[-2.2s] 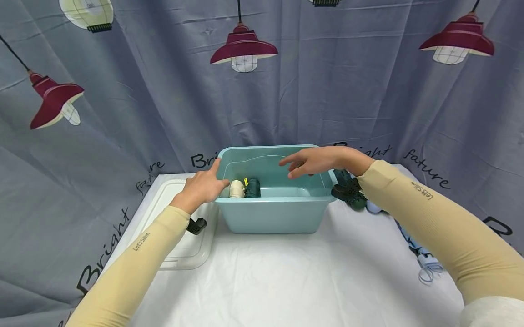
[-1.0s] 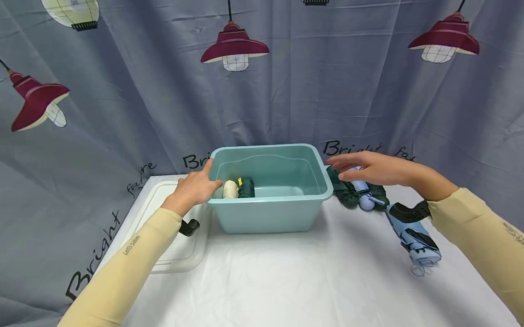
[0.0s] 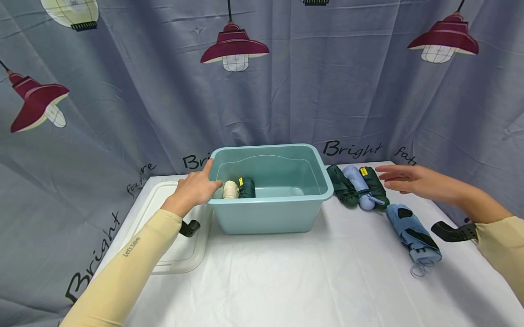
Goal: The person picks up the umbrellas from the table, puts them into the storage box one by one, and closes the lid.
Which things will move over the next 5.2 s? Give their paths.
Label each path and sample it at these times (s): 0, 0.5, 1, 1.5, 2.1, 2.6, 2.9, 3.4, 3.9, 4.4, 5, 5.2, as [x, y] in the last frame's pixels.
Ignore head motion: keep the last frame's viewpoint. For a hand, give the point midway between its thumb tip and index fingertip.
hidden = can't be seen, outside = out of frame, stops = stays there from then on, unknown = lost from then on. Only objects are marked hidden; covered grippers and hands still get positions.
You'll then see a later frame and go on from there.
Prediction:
light blue folded umbrella with black patches: [413, 233] [413, 233] [413, 233] [413, 233] [413, 233] [411, 236] [414, 237] [414, 235] [414, 229] [400, 216] [384, 200] [375, 194]
right hand: [387, 178] [396, 185] [400, 192] [403, 201] [406, 210] [410, 213] [409, 216] [409, 218] [411, 211] [398, 200] [380, 183] [373, 177]

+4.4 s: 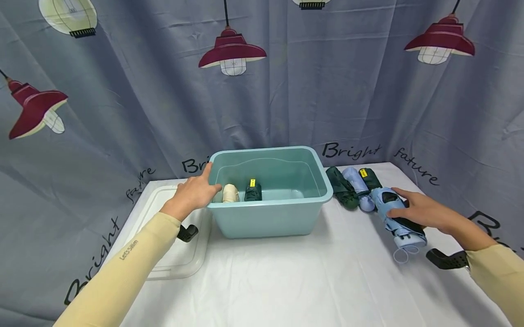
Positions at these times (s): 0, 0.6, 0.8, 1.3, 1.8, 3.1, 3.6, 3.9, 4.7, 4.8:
light blue folded umbrella with black patches: [398, 218] [381, 200] [373, 195] [356, 178] [337, 169] [295, 168] [283, 179] [278, 185] [272, 192] [271, 193]
right hand: [398, 201] [379, 184] [372, 178] [354, 160] [332, 150] [290, 156] [283, 177] [276, 183] [271, 190] [270, 191]

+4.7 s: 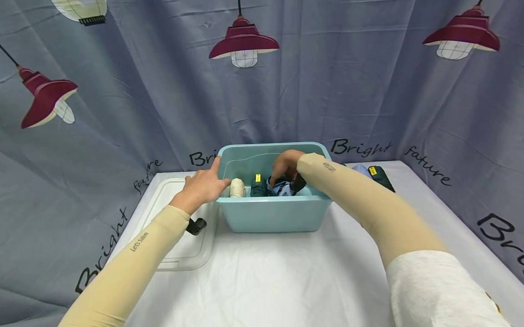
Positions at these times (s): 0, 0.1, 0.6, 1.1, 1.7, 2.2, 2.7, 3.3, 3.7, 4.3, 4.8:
right hand: [279, 186] [279, 187] [272, 190] [271, 192] [269, 185] [272, 181] [275, 176] [290, 165] [305, 158] [334, 151] [358, 151]

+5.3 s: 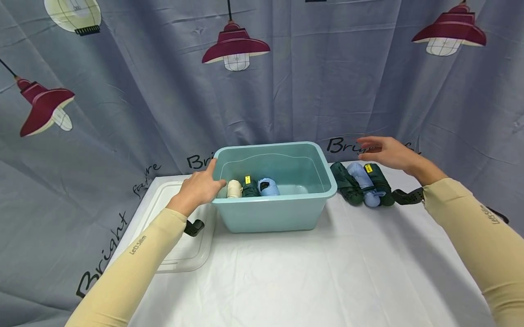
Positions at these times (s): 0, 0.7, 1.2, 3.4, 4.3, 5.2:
dark green folded umbrella with yellow tag: [379, 183] [379, 183] [379, 183] [384, 185] [389, 176] [364, 161]
right hand: [363, 149] [374, 160] [377, 166] [385, 175] [389, 162] [363, 146]

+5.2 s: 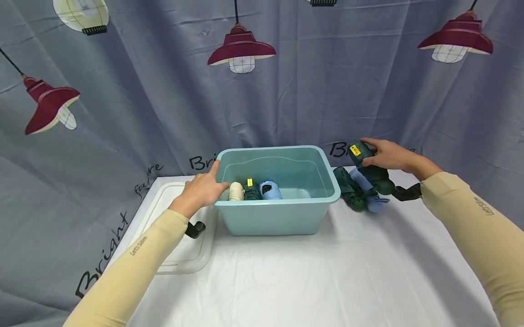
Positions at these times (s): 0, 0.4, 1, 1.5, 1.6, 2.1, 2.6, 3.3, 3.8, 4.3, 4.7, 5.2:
dark green folded umbrella with yellow tag: [371, 167] [361, 162] [348, 156] [331, 162] [328, 163] [316, 168] [302, 175] [295, 182] [292, 188] [289, 191] stops
right hand: [367, 151] [356, 145] [345, 138] [326, 143] [325, 144] [311, 151] [296, 163] [295, 179] [291, 185] [288, 190] stops

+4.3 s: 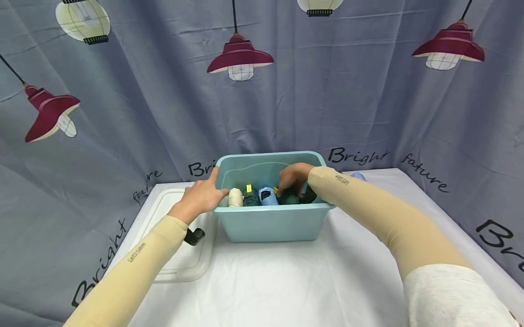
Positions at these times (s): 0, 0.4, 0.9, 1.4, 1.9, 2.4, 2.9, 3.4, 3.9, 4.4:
right hand: [287, 195] [284, 198] [285, 197] [284, 186] [289, 171] [300, 160] [325, 150] [342, 148] [355, 153] [363, 158]

